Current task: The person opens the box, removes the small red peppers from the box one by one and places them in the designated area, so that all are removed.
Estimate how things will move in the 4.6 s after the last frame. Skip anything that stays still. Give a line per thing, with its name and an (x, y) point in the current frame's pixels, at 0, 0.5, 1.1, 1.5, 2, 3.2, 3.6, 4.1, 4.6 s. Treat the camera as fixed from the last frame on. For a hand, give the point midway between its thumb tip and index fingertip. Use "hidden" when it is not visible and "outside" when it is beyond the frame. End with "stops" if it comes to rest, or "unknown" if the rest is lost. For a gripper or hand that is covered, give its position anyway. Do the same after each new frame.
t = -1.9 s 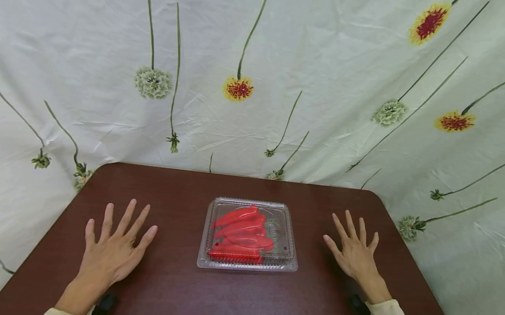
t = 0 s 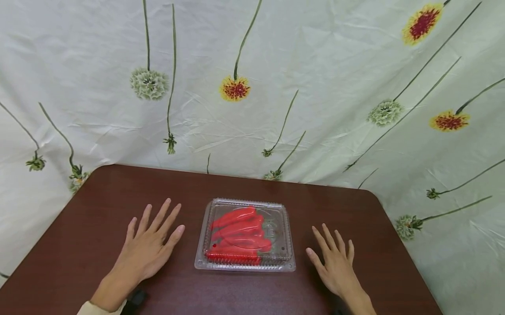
left hand: (173, 215) (183, 216) (195, 218) (201, 219) (207, 226) stops
right hand: (300, 237) (292, 240) (284, 245) (281, 249) (279, 254) (278, 251) (277, 253) (275, 258) (275, 262)

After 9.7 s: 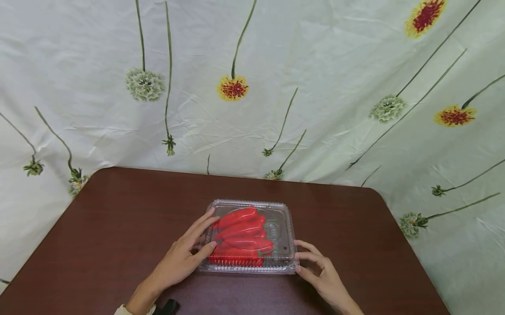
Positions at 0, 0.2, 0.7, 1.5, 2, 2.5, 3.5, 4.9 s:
left hand: (208, 229) (208, 229) (207, 226) (191, 238) (191, 244) (193, 246) (199, 255) (202, 258)
right hand: (283, 262) (280, 257) (275, 252) stops

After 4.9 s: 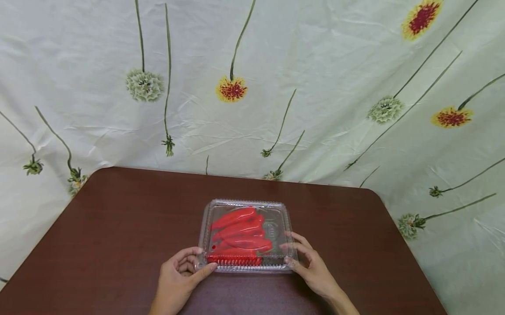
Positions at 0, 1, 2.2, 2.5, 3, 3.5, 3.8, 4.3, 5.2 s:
clear plastic clamshell box: (247, 235) (246, 236) (246, 234) (247, 233) (249, 228) (247, 219) stops
left hand: (200, 258) (199, 261) (199, 257) (200, 251) (203, 244) (205, 238) stops
right hand: (273, 253) (273, 254) (273, 253) (274, 253) (274, 253) (273, 252) (272, 249) (266, 241) (234, 246)

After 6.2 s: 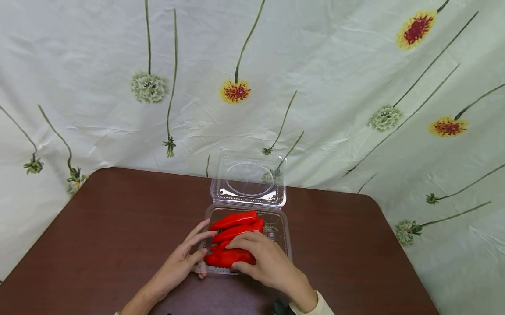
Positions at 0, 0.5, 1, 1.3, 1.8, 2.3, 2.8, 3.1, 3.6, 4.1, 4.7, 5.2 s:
small red pepper: (234, 257) (233, 256) (233, 256) (234, 256) (239, 256) (250, 247) (260, 236) (270, 231) (283, 220) (298, 217) (307, 217) (307, 221)
right hand: (220, 256) (220, 256) (221, 256) (222, 256) (225, 256) (235, 246) (242, 237) (250, 231) (266, 218) (281, 211) (292, 210) (295, 212)

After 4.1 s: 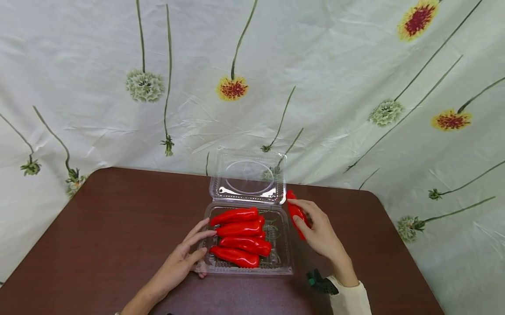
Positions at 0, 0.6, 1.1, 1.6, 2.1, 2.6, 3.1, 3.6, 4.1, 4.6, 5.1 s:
small red pepper: (297, 215) (307, 215) (308, 219) (307, 221) (306, 225) stops
right hand: (280, 209) (292, 208) (295, 210) (294, 213) (292, 217) (291, 217) (292, 217) (295, 216) stops

